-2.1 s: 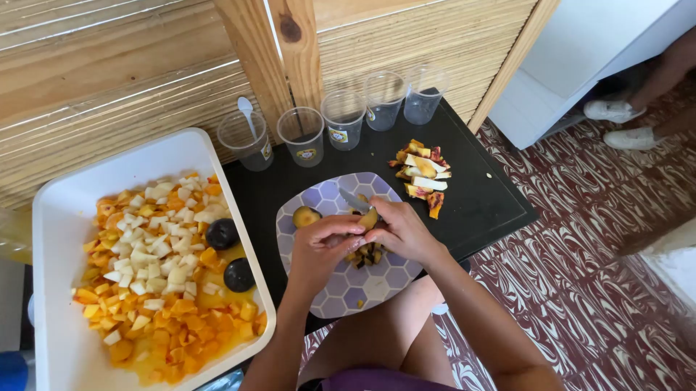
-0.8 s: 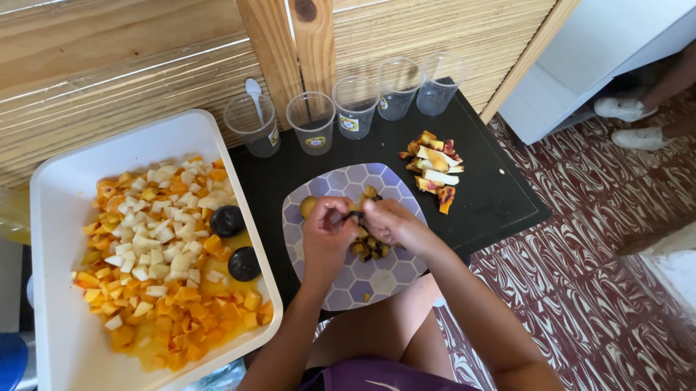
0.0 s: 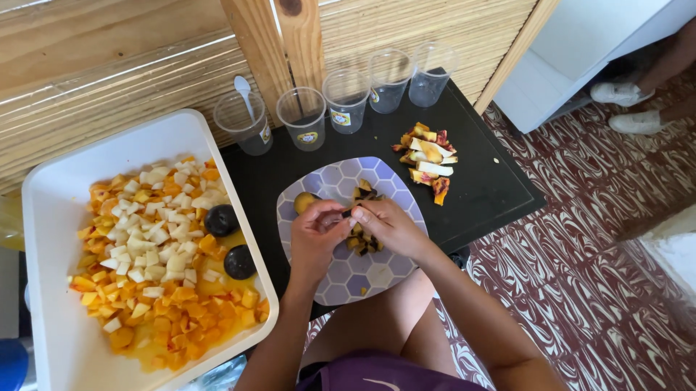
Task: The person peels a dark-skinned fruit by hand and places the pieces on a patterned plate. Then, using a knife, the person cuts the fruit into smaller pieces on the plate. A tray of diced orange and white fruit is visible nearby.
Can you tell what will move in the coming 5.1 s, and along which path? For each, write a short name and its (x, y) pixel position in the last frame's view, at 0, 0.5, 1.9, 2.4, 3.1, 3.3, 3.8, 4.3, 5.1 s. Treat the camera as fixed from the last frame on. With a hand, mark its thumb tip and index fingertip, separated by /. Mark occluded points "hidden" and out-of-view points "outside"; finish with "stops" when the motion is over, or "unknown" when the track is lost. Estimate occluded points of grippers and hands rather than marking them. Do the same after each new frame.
small kitchen knife: (353, 202) (345, 200) (395, 209) (367, 194) (337, 202) (327, 206) (331, 198) (325, 207) (350, 207)
dark-skinned plum slice: (347, 213) (327, 206) hidden hidden hidden hidden hidden hidden hidden
dark-skinned plum half: (304, 202) hidden (323, 209) (350, 215) (345, 214) (341, 210) (342, 207) (343, 203) (329, 214)
left hand: (356, 220)/(340, 207) (337, 206)/(326, 203) (327, 210)/(321, 192) (367, 230)/(345, 197) (373, 232)/(342, 200) (367, 220)/(332, 203) (359, 211)/(337, 195) (345, 201)/(334, 180) (350, 212)/(343, 195)
right hand: (350, 207)/(367, 231) (355, 197)/(373, 234) (393, 172)/(398, 220) (360, 249)/(378, 210) (344, 232)/(361, 210) (341, 227)/(355, 212) (332, 219)/(360, 216) (338, 209)/(367, 234) (357, 199)/(385, 230)

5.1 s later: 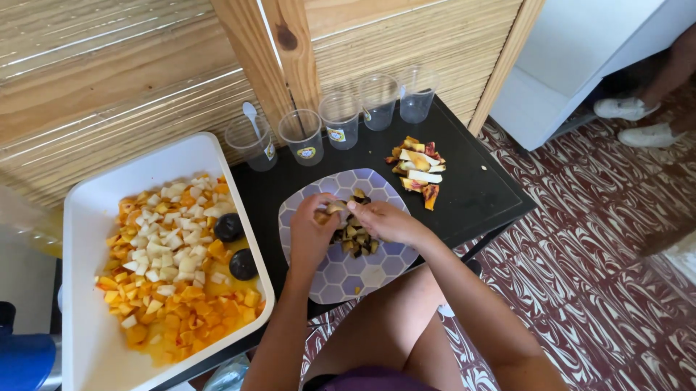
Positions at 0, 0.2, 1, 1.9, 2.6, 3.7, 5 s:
small kitchen knife: (343, 206) (354, 188) (337, 211) (335, 206) (350, 206) (347, 206) (323, 225)
dark-skinned plum half: (325, 215) (333, 204) (353, 213) (343, 219) (341, 218) (321, 211) (337, 222)
left hand: (345, 213)/(338, 198) (334, 211)/(322, 197) (345, 224)/(337, 208) (341, 225)/(330, 218) (342, 224)/(329, 212) (320, 212)/(309, 209) (327, 210)/(328, 197)
right hand: (349, 199)/(375, 227) (351, 207)/(364, 215) (340, 229)/(350, 221) (339, 223)/(345, 218) (343, 222)/(360, 231) (361, 198)/(374, 226) (329, 232)/(360, 235)

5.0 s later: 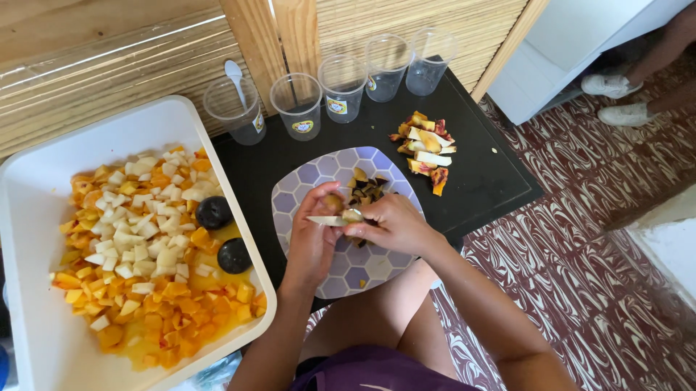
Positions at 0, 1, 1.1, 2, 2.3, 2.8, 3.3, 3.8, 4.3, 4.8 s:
small kitchen knife: (334, 220) (349, 196) (355, 201) (370, 193) (376, 190) (362, 189) (347, 198) (367, 196) (355, 194) (345, 193)
dark-skinned plum half: (348, 215) (361, 212) (358, 213) (329, 223) (329, 223) (329, 223) (329, 223) (328, 228) (351, 210) (355, 216)
left hand: (335, 201)/(337, 185) (358, 215)/(356, 206) (351, 211)/(347, 207) (357, 224)/(356, 212) (356, 214)/(348, 208) (364, 223)/(351, 208) (345, 207)/(339, 197) (342, 233)/(330, 210) (340, 213)/(335, 194) (346, 215)/(346, 199)
right hand: (342, 229)/(375, 231) (355, 218)/(361, 214) (350, 209)/(365, 221) (357, 207)/(359, 211) (353, 210)/(354, 196) (363, 217)/(361, 198) (355, 197)/(370, 231) (371, 176)/(386, 225) (349, 244)/(370, 203) (344, 246)/(365, 196)

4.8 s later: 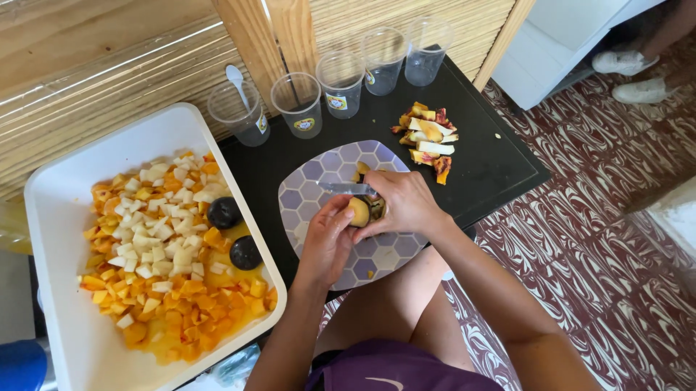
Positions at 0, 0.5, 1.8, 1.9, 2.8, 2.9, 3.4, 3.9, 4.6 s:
small kitchen knife: (349, 189) (334, 195) (329, 184) (328, 184) (349, 180) (345, 180) (356, 190) (366, 200) (352, 167)
dark-skinned plum half: (360, 211) (353, 206) (341, 189) (340, 187) (353, 185) (352, 187) (328, 208) (353, 190) (353, 195)
left hand: (352, 210)/(351, 194) (345, 207)/(347, 197) (347, 196)/(330, 184) (349, 197)/(331, 183) (369, 182)/(348, 159) (368, 185)/(348, 161) (362, 199)/(341, 182) (343, 191)/(331, 170) (352, 201)/(343, 188)
right hand: (351, 240)/(369, 191) (347, 229)/(367, 198) (348, 195)/(368, 210) (350, 192)/(370, 213) (360, 200)/(359, 221) (360, 203)/(359, 220) (369, 203)/(376, 226) (360, 208)/(373, 201) (367, 195)/(361, 216)

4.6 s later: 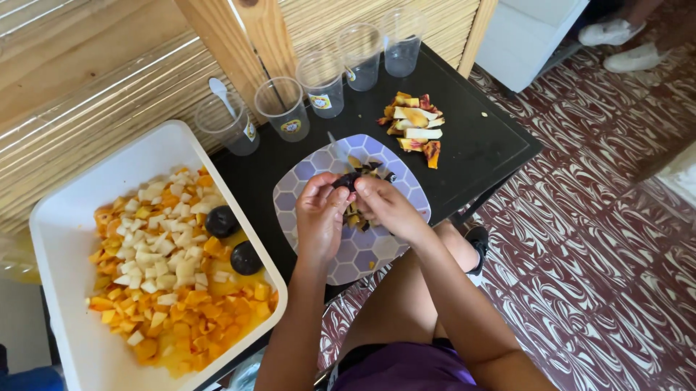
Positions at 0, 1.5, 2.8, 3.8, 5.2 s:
small kitchen knife: (341, 154) (348, 170) (330, 173) (336, 182) (354, 180)
dark-skinned plum half: (346, 182) (357, 190) (346, 181) (322, 186) (330, 187)
left hand: (346, 189)/(336, 178) (354, 190)/(345, 177) (343, 182)/(337, 184) (334, 184)/(320, 174) (327, 201)/(316, 197)
right hand: (359, 180)/(357, 202) (345, 223)/(363, 185) (337, 195)/(343, 200) (332, 170)/(359, 207) (356, 207)/(351, 208)

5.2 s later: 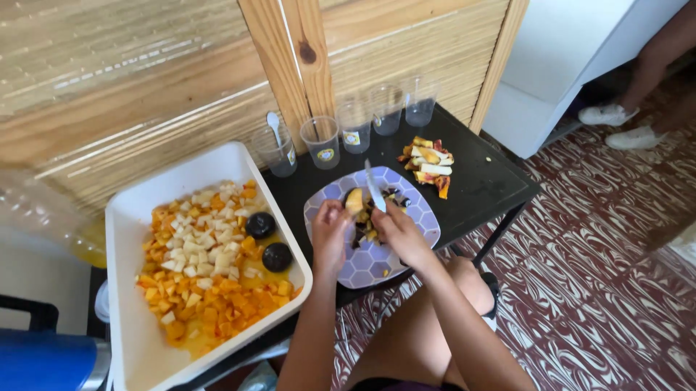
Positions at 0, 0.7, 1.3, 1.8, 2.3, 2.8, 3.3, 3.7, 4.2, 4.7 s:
small kitchen knife: (375, 192) (355, 190) (352, 193) (364, 218) (353, 231) (355, 235) (359, 245) (363, 232) (374, 221) (365, 236)
dark-skinned plum half: (353, 201) (357, 201) (347, 200) (350, 231) (346, 241) (348, 228) (344, 230) (345, 237) (348, 243) (350, 243)
left hand: (350, 212)/(342, 208) (354, 208)/(352, 196) (349, 206)/(337, 195) (346, 233)/(342, 219) (355, 241)/(352, 235) (350, 236)/(347, 231) (338, 237)/(338, 230) (345, 243)/(345, 235) (356, 247)/(353, 236) (359, 248)/(352, 236)
right hand: (375, 214)/(370, 217) (356, 208)/(369, 211) (356, 208)/(366, 213) (383, 234)/(376, 221) (381, 263)/(366, 242) (386, 269)/(367, 245) (394, 268)/(380, 254) (392, 254)/(380, 244) (399, 245)/(387, 233) (399, 266)/(384, 251)

